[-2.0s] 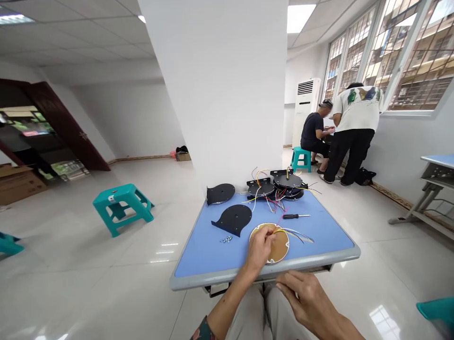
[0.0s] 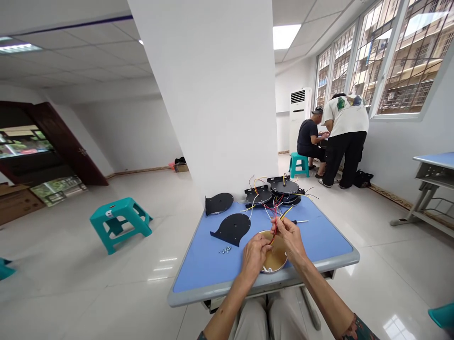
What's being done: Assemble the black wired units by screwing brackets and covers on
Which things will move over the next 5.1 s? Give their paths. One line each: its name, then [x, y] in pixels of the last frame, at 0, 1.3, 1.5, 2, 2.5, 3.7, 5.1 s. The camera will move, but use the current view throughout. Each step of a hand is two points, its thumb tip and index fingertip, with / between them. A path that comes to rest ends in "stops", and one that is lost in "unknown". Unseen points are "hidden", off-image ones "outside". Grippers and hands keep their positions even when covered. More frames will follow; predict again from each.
black bracket cover plate: [232, 229] [232, 229] [232, 229] [232, 229] [232, 229] [232, 228] [246, 235]
left hand: [268, 247]/[274, 248] [269, 229]/[266, 230] [265, 230]/[266, 228] [267, 233]/[265, 235] [270, 239]/[273, 240] [213, 237]/[221, 234] [237, 246]/[234, 237]
right hand: [277, 218]/[273, 225] [264, 235]/[270, 248] [265, 235]/[266, 246] [268, 238]/[270, 251] [273, 243]/[264, 243] [273, 239]/[274, 249] [261, 240]/[259, 250]

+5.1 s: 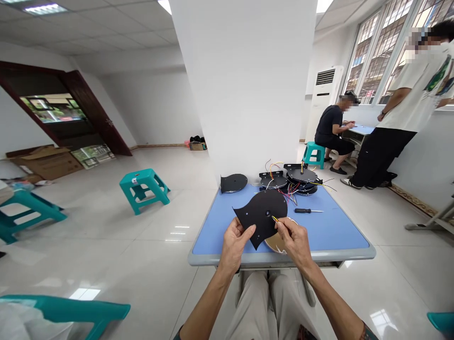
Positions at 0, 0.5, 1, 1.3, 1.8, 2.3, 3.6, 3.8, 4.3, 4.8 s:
black bracket cover plate: [262, 215] [265, 220] [267, 221] [269, 226] [272, 228] [276, 231] [273, 226] stops
left hand: [256, 224]/[251, 215] [259, 231]/[254, 220] [259, 235]/[253, 233] [259, 236]/[256, 240] [259, 240]/[261, 239] [255, 244]/[259, 249] [269, 240]/[264, 229] [270, 239]/[264, 228] [271, 240]/[266, 235] [272, 242]/[266, 239]
right hand: [278, 222]/[274, 231] [276, 225]/[273, 232] [275, 227]/[272, 234] [277, 228]/[276, 238] [277, 229]/[281, 242] [279, 228]/[282, 240] [283, 229]/[279, 229] [285, 230]/[279, 230] [289, 228]/[286, 232] [289, 229]/[286, 233]

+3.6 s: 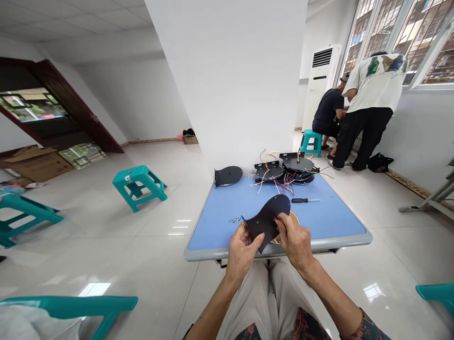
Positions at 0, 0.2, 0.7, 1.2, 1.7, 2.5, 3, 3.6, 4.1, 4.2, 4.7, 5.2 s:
round tan disc with white rim and wires: [280, 232] [279, 236] [279, 235] [279, 234] [277, 226] [278, 226] [269, 222] [284, 236] [283, 241] [276, 234] [274, 228] [276, 228]
black bracket cover plate: [268, 218] [268, 219] [269, 219] [270, 220] [272, 221] [277, 217] [282, 221] [273, 216] [276, 220] [275, 215] [275, 211] [274, 215]
left hand: [264, 233]/[259, 222] [265, 232]/[259, 220] [267, 232]/[261, 228] [267, 234]/[262, 232] [267, 237]/[263, 242] [262, 237]/[268, 241] [262, 242]/[275, 239] [262, 228]/[267, 233] [261, 220]/[263, 229] [254, 216]/[260, 223] [249, 219]/[258, 221] [252, 216]/[262, 220]
right hand: [279, 221]/[275, 221] [280, 221]/[275, 222] [284, 219]/[281, 224] [285, 220]/[282, 224] [285, 220]/[282, 225] [285, 222]/[280, 220] [283, 216]/[278, 221] [283, 204]/[282, 206] [274, 191]/[279, 196] [274, 183]/[279, 188] [275, 177]/[281, 184] [273, 197]/[274, 194]

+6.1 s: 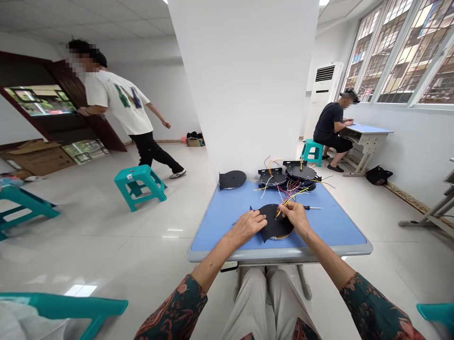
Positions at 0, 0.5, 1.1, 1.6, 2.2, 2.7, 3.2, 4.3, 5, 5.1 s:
round tan disc with white rim and wires: [279, 235] [278, 235] [279, 236] [277, 237] [278, 239] [277, 238] [277, 239] [278, 242] stops
left hand: [262, 223]/[263, 226] [267, 214]/[276, 212] [273, 213]/[276, 215] [260, 210]/[262, 204] [259, 247]/[253, 218] [250, 241]/[254, 212] [269, 241]/[257, 215] [271, 242]/[267, 229] stops
right hand: [279, 204]/[280, 212] [281, 207]/[281, 211] [281, 221]/[278, 211] [285, 217]/[280, 208] [287, 218]/[284, 208] [288, 222]/[287, 211] [288, 216]/[287, 203] [291, 220]/[286, 213] stops

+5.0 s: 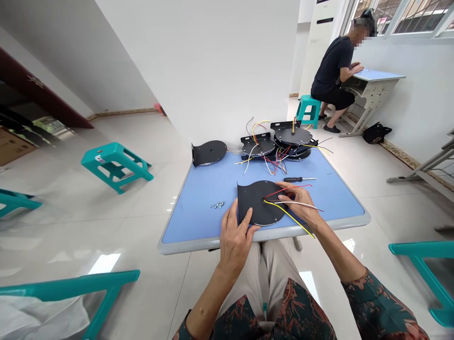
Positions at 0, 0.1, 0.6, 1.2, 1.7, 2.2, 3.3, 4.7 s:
left hand: [256, 223]/[253, 208] [257, 223]/[254, 209] [271, 226]/[270, 207] [270, 227]/[271, 210] [269, 227]/[273, 210] [270, 227]/[271, 210] [268, 228]/[270, 213] [272, 226]/[272, 213]
right hand: [280, 196]/[274, 185] [279, 197]/[274, 185] [279, 197]/[273, 186] [278, 198]/[272, 189] [279, 199]/[273, 189] [279, 198]/[273, 187] [279, 198]/[273, 186] [265, 213]/[263, 206]

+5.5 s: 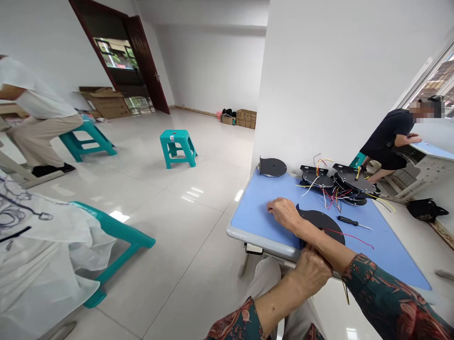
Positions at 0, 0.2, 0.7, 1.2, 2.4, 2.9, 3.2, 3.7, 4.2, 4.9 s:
black bracket cover plate: [323, 231] [313, 232] [318, 232] stops
small silver screw: hidden [288, 210] [347, 256] [336, 252] [336, 250] hidden hidden hidden hidden hidden
left hand: [327, 258]/[332, 247] [326, 258]/[327, 244] [320, 258]/[328, 244] [322, 258]/[327, 245] [322, 257]/[327, 245] [319, 256]/[325, 244] [321, 254]/[325, 242] [321, 251]/[325, 240] [320, 251]/[325, 240] [320, 255]/[327, 244]
right hand: [274, 209]/[269, 215] [291, 209]/[289, 210] [354, 256]/[347, 256] [341, 252]/[336, 253] [342, 257]/[330, 256] [342, 258]/[331, 259] [341, 256]/[330, 258] [336, 252]/[336, 256] [335, 252]/[335, 256] [357, 229]/[352, 227]

